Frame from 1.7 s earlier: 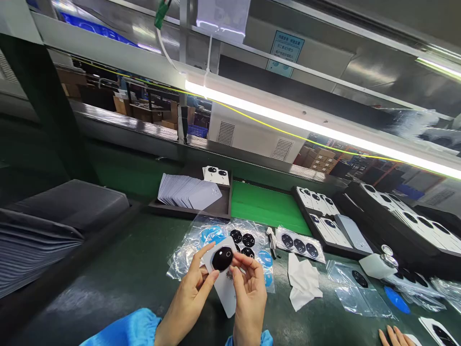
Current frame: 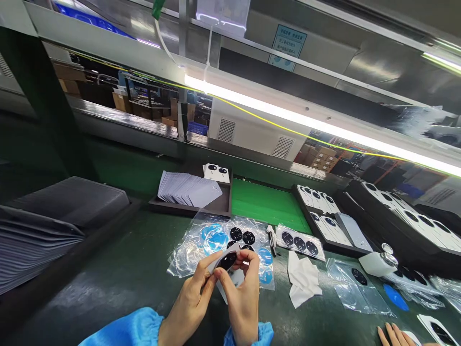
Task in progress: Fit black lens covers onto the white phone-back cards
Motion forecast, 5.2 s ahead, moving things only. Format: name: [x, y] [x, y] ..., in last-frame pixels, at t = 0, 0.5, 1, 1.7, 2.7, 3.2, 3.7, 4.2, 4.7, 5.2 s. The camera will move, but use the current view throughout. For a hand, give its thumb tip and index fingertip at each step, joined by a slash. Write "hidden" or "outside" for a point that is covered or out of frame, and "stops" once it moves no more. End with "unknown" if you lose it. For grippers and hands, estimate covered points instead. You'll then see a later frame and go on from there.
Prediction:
white phone-back card with black lens cover: [227, 272] [230, 268] [232, 267] [231, 272] [224, 321] [236, 317] [223, 320] [221, 321] [220, 321] [228, 323]
left hand: [215, 273]/[222, 253] [217, 269]/[224, 250] [218, 273]/[223, 255] [218, 267]/[221, 246] [216, 280]/[230, 272] [216, 280]/[228, 275] [224, 286]/[230, 274] [225, 287]/[234, 265] [222, 290]/[236, 266] [224, 310]/[241, 277]
right hand: [222, 266]/[236, 254] [226, 266]/[237, 253] [236, 264]/[241, 258] [237, 260]/[241, 256] [239, 279]/[237, 296] [243, 276]/[248, 293] [236, 280]/[239, 297] [234, 285]/[232, 303] [232, 290]/[221, 295] [234, 310]/[225, 301]

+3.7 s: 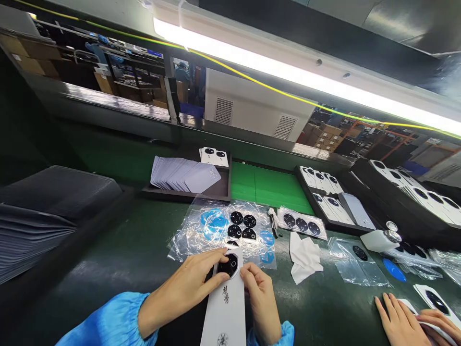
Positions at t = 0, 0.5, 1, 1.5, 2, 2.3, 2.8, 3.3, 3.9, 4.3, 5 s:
white phone-back card with black lens cover: [225, 302] [223, 303] [222, 303] [230, 303] [229, 309] [228, 308] [228, 311] [228, 311] [226, 315] stops
left hand: [225, 270]/[231, 257] [226, 271]/[235, 249] [223, 273]/[237, 250] [226, 292]/[243, 260] [227, 287]/[241, 262] [227, 286]/[240, 263] [224, 291]/[238, 266] [224, 294]/[235, 268] [223, 295]/[231, 270] [222, 296]/[230, 270] [220, 298]/[231, 269]
right hand: [237, 265]/[241, 279] [235, 269]/[234, 286] [233, 273]/[223, 278] [236, 292]/[227, 282] [235, 296]/[226, 286] [235, 296]/[224, 286] [235, 291]/[228, 291] [235, 295]/[228, 296] [235, 293]/[228, 299] [232, 291]/[225, 298] [229, 291]/[223, 298]

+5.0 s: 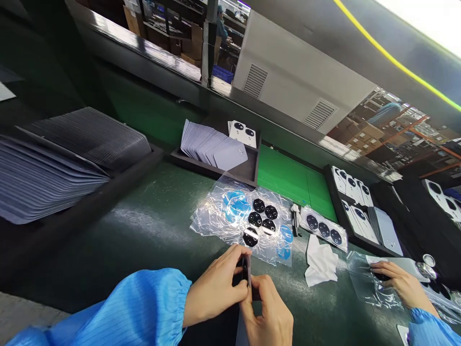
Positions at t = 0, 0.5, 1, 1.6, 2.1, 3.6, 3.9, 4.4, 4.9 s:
right hand: [252, 284]/[244, 288] [251, 284]/[243, 287] [255, 286]/[246, 286] [256, 285]/[247, 286] [251, 285]/[243, 284] [260, 293]/[250, 280] [260, 292]/[248, 282] [257, 289]/[248, 281] [256, 288]/[247, 283]

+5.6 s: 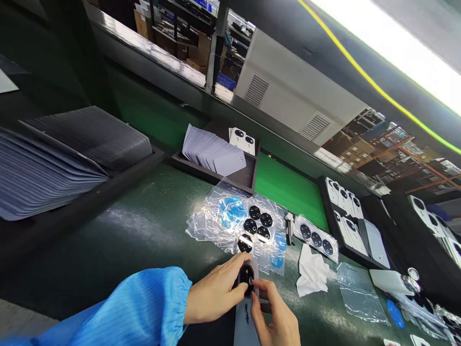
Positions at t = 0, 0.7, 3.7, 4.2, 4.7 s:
white phone-back card with black lens cover: [247, 309] [242, 295] hidden hidden [228, 291]
left hand: [242, 287]/[255, 259] [253, 265]/[253, 261] outside outside unknown
right hand: [256, 293]/[248, 283] [261, 276]/[260, 265] unknown

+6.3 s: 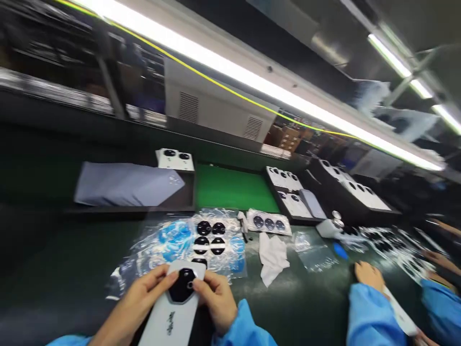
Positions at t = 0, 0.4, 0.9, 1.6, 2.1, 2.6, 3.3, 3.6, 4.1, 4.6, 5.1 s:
white phone-back card with black lens cover: [174, 310] [170, 315] [166, 324] [183, 296] [186, 288] [188, 287] [186, 298] [187, 300] [177, 305] [175, 315] [186, 327]
right hand: [194, 280]/[183, 286] [195, 270]/[188, 287] [193, 271]/[193, 291] [207, 267]/[209, 258] [199, 274]/[200, 261] [190, 271]/[200, 260] [190, 271]/[203, 264] [191, 274]/[203, 265] [201, 274]/[198, 270] [201, 285]/[194, 278] [206, 292]/[208, 280]

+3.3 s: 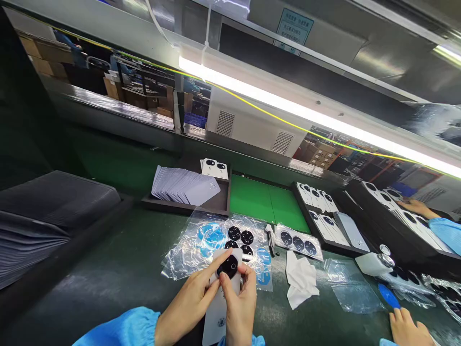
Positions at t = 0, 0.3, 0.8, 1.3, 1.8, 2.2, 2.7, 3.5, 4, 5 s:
white phone-back card with black lens cover: [221, 296] [221, 298] [213, 299] [211, 309] [219, 323] [218, 334] [217, 336] [215, 335] [216, 333] [219, 328]
left hand: [225, 275]/[232, 250] [223, 278]/[231, 254] [219, 274]/[227, 244] [216, 281]/[225, 253] [222, 293]/[233, 264] [218, 309]/[237, 276] [215, 310]/[233, 269] [209, 317]/[233, 268] [211, 311]/[231, 267] [225, 292]/[234, 268]
right hand: [225, 272]/[235, 269] [224, 275]/[233, 271] [235, 277]/[230, 274] [234, 288]/[227, 279] [238, 295]/[239, 285] [229, 306]/[229, 289] [224, 303]/[221, 287] [222, 299]/[217, 291] [226, 298]/[221, 289] [238, 295]/[239, 276]

